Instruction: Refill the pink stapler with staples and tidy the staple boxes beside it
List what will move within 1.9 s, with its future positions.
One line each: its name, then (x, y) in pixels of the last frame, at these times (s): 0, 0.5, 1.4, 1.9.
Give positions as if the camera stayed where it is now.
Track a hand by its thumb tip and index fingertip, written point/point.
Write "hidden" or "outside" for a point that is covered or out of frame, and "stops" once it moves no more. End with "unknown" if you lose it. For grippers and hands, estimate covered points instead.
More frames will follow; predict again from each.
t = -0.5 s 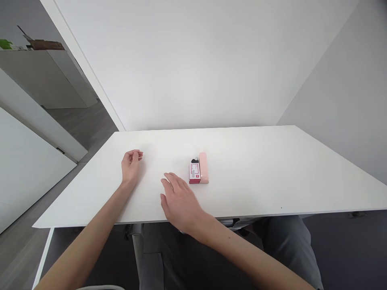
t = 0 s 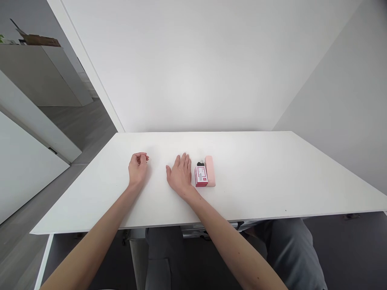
pink stapler: (210, 171) (222, 169) (286, 163) (302, 164)
red and white staple box: (201, 176) (213, 174) (278, 167) (294, 169)
small black clip: (200, 164) (208, 163) (266, 157) (280, 160)
right hand: (169, 166)/(180, 156) (183, 163)/(193, 154) (242, 154)/(247, 147) (255, 157)/(255, 148)

